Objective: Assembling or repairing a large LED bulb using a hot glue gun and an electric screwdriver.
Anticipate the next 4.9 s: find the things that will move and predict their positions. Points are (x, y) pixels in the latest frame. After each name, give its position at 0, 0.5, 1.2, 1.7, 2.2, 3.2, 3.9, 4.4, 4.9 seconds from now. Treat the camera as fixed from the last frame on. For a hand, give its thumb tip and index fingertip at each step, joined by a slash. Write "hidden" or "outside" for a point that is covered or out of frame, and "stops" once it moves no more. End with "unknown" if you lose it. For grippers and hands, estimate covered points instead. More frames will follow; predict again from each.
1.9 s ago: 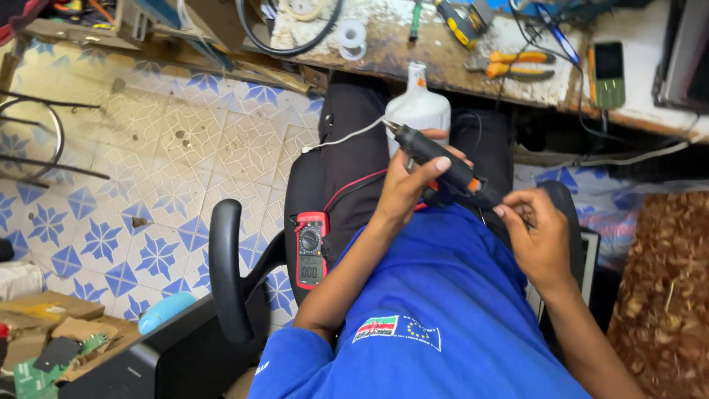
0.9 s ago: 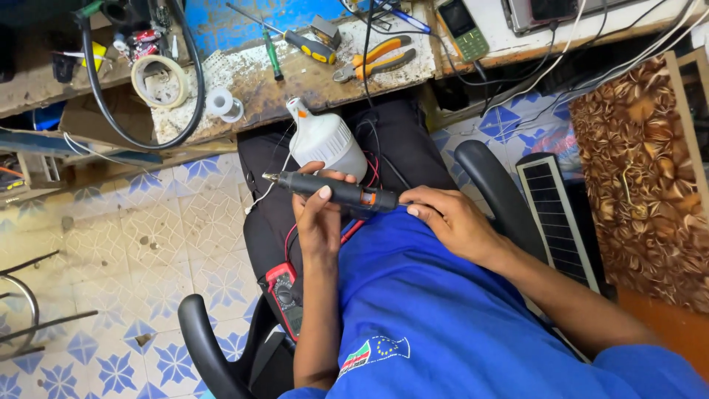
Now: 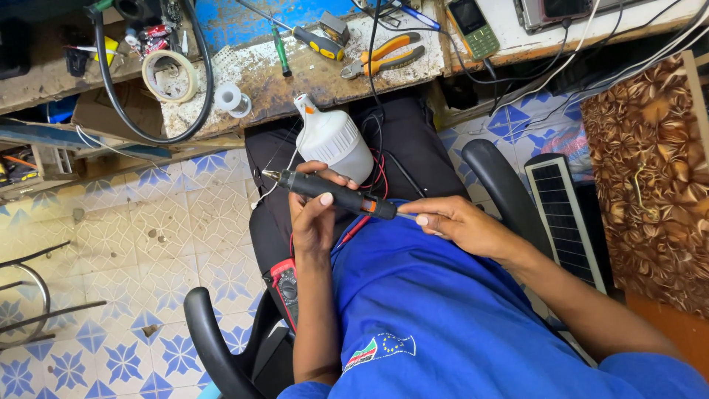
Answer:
black hot glue gun: (331, 193) (332, 197) (338, 195) (340, 189) (350, 192) (331, 188) (343, 185) (343, 202) (357, 223)
thin translucent glue stick: (411, 218) (413, 225) (421, 225) (425, 223) (428, 220) (448, 187) (364, 111) (311, 63) (311, 63)
left hand: (330, 200)/(321, 166) (331, 206)/(324, 169) (336, 199)/(329, 164) (335, 191)/(327, 161) (346, 193)/(337, 164) (322, 188)/(314, 165) (346, 184)/(338, 163) (331, 198)/(341, 173) (366, 234)/(376, 200)
right hand: (420, 215)/(397, 208) (424, 225)/(402, 217) (432, 227)/(408, 219) (442, 214)/(408, 203) (444, 222)/(417, 215) (462, 198)/(457, 206) (322, 95)/(309, 84) (329, 101)/(322, 94) (315, 146)/(321, 114)

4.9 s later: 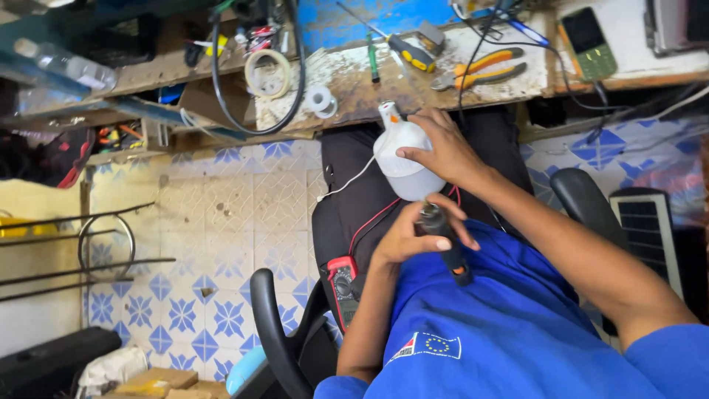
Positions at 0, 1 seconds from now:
black hot glue gun: (443, 238) (432, 226)
left hand: (452, 251)/(466, 218) (417, 219)/(433, 196)
right hand: (400, 151)/(410, 120) (382, 143)/(399, 127)

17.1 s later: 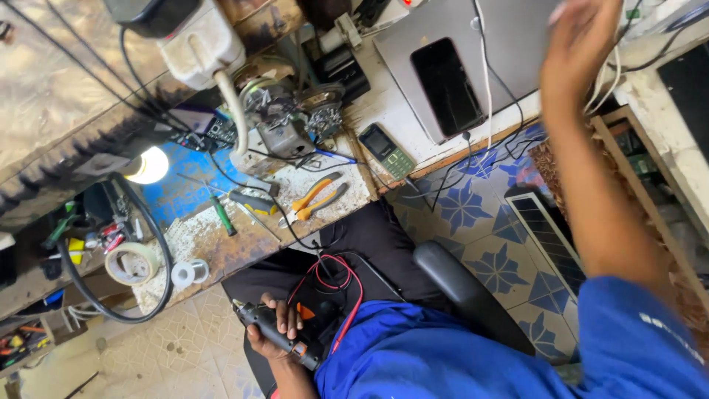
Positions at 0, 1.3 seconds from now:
black hot glue gun: (275, 334) outside
left hand: (252, 327)/(273, 307) outside/(230, 354)
right hand: (576, 1)/(568, 6) (146, 374)/outside

